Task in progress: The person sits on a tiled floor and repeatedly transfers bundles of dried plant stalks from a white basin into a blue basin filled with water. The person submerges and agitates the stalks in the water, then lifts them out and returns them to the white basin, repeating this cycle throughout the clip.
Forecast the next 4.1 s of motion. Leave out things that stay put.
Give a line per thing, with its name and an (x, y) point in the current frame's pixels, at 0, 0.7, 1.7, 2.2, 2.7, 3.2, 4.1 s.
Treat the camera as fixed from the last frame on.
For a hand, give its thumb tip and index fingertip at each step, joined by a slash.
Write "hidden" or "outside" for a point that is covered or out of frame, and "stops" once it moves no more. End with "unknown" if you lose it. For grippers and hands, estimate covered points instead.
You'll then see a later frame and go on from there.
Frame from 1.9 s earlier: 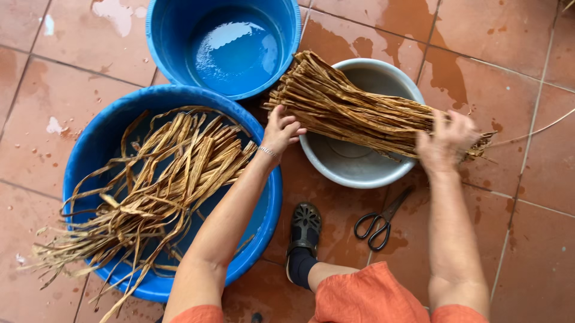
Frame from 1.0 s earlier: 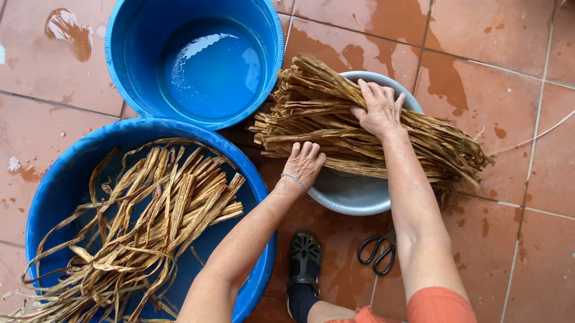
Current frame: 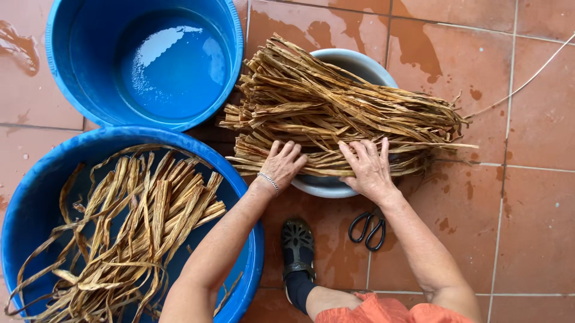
small bunch of long tan stalks: hidden hidden (218, 226) (246, 216) (271, 215) (286, 183) (237, 227)
left hand: (296, 165)/(306, 154) (218, 237)/(217, 232) (221, 219)/(222, 215) (255, 212)/(259, 211) (262, 236)/(261, 234) (236, 255)/(236, 256) (197, 204)/(192, 202)
right hand: (342, 181)/(341, 145) (321, 161)/(326, 158) (221, 192)/(214, 192) (254, 183)/(248, 192) (311, 134)/(306, 129) (364, 78)/(356, 72) (234, 214)/(232, 218)

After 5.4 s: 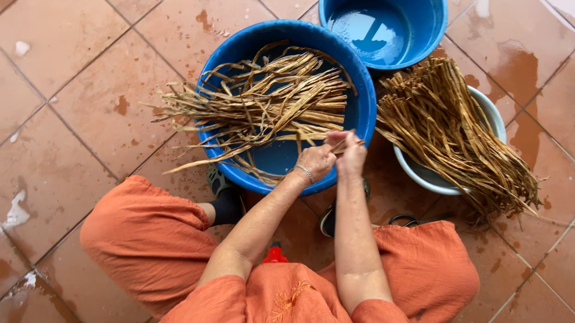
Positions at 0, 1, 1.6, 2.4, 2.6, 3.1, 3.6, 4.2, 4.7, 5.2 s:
small bunch of long tan stalks: (328, 153) (371, 151) (336, 142) (335, 138) (336, 144) (326, 163) (319, 170) (310, 169) (318, 172) (293, 176)
left hand: (331, 152)/(329, 153) (286, 173)/(287, 160) (255, 146)/(256, 144) (296, 173)/(297, 174) (289, 130)/(291, 131) (247, 95)/(249, 92) (292, 133)/(291, 129) (270, 118)/(270, 119) (269, 137)/(277, 136) (244, 106)/(252, 104)
right hand: (352, 131)/(338, 134) (462, 131)/(452, 129) (405, 126)/(398, 125) (395, 127)/(388, 123) (395, 135)/(389, 130) (367, 142)/(364, 141) (341, 143)/(338, 144) (309, 148)/(311, 147) (306, 162)/(307, 158) (298, 188)/(296, 181)

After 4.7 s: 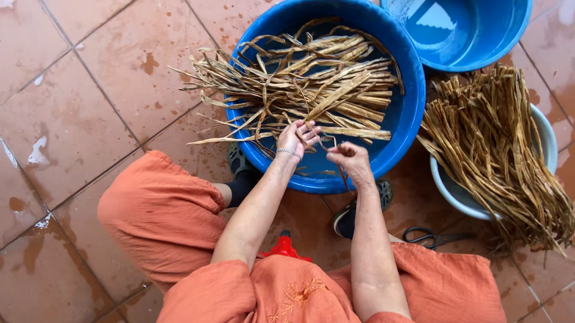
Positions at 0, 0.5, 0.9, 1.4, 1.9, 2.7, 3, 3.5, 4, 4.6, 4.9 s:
small bunch of long tan stalks: (340, 169) (312, 168) (328, 167) (334, 161) (336, 155) (361, 147) (377, 150) (389, 150) (344, 160) (325, 173) (336, 166)
left hand: (293, 122)/(302, 122) (272, 85)/(280, 85) (304, 123)/(312, 122) (296, 146)/(302, 145) (337, 135)/(339, 134) (350, 159)/(348, 160) (338, 164)/(335, 165) (288, 157)/(288, 155) (333, 131)/(340, 150) (330, 139)/(331, 129) (326, 154)/(325, 151)
right hand: (329, 156)/(331, 152) (315, 181)/(315, 173) (335, 138)/(328, 137) (353, 130)/(352, 126) (347, 130)/(343, 124) (436, 121)/(427, 119) (469, 134)/(463, 128) (496, 141)/(490, 139) (378, 128)/(368, 136) (346, 147)/(342, 147) (364, 139)/(361, 142)

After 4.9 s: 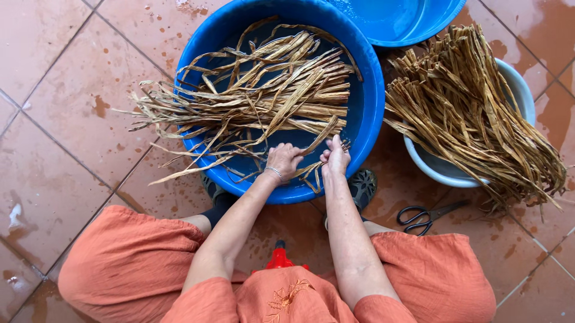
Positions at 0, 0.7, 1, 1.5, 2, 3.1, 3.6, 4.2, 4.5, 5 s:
small bunch of long tan stalks: (314, 169) (318, 169) (322, 155) (354, 153) (365, 143) (310, 165) (326, 159) (333, 142) (325, 143) (343, 147)
left hand: (302, 159)/(300, 156) (324, 142)/(321, 143) (335, 156)/(329, 159) (315, 178)/(311, 181) (263, 173)/(261, 172) (293, 112)/(291, 108) (304, 153)/(305, 151) (335, 145)/(330, 150) (313, 167)/(310, 171) (276, 165)/(274, 168)
right hand: (337, 136)/(334, 139) (331, 136)/(317, 133) (361, 129)/(348, 131) (452, 118)/(451, 114) (482, 113)/(470, 109) (319, 131)/(315, 135) (336, 120)/(333, 118) (364, 114)/(357, 116) (410, 99)/(403, 102) (460, 122)/(462, 119)

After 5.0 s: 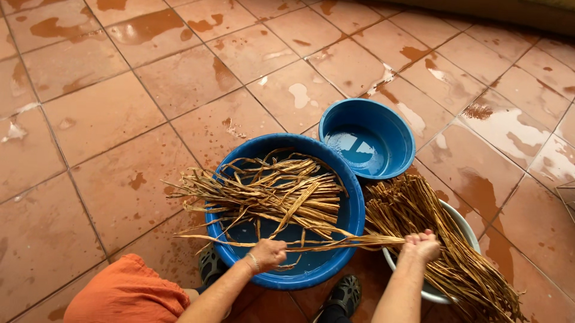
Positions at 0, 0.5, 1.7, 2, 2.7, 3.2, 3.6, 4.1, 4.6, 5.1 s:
small bunch of long tan stalks: (337, 243) (318, 255) (321, 247) (321, 252) (336, 253) (342, 242) (358, 239) (369, 242) (324, 243) (291, 275)
left hand: (278, 252)/(275, 254) (261, 255)/(260, 251) (323, 225)/(322, 227) (335, 233)/(330, 235) (349, 255)/(346, 253) (343, 257)/(338, 257) (327, 259)/(324, 261) (281, 260)/(279, 261) (258, 249)/(258, 245) (281, 233)/(282, 231)
right hand: (428, 234)/(429, 232) (346, 224)/(343, 227) (330, 218)/(328, 216) (339, 220)/(330, 219) (388, 223)/(383, 223) (403, 221)/(401, 217) (433, 218)/(432, 214) (464, 235)/(464, 230) (373, 223)/(362, 223) (293, 248)/(292, 251)

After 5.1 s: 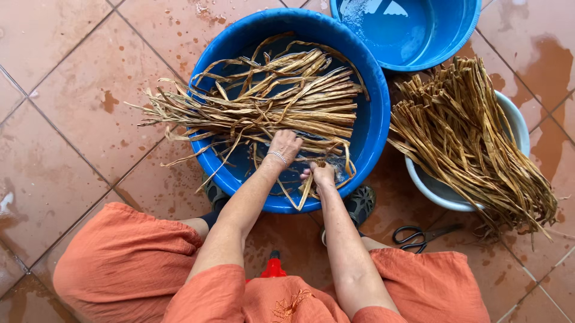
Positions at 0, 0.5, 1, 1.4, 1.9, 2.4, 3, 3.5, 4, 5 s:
small bunch of long tan stalks: (307, 187) (327, 182) (334, 184) (342, 165) (380, 165) (340, 169) (317, 184) (312, 185) (311, 187) (344, 194)
left hand: (295, 145)/(296, 142) (306, 151)/(305, 151) (345, 148)/(345, 151) (372, 162)/(365, 162) (329, 192)/(325, 191) (277, 173)/(280, 164) (289, 155)/(290, 153) (299, 152)/(296, 147) (290, 140)/(286, 138) (269, 162)/(266, 158)
right hand: (309, 161)/(308, 163) (344, 140)/(338, 138) (355, 144)/(343, 142) (391, 139)/(382, 142) (488, 146)/(487, 145) (399, 135)/(397, 144) (325, 156)/(326, 157) (321, 160)/(321, 158) (320, 153)/(319, 152) (350, 144)/(349, 147)

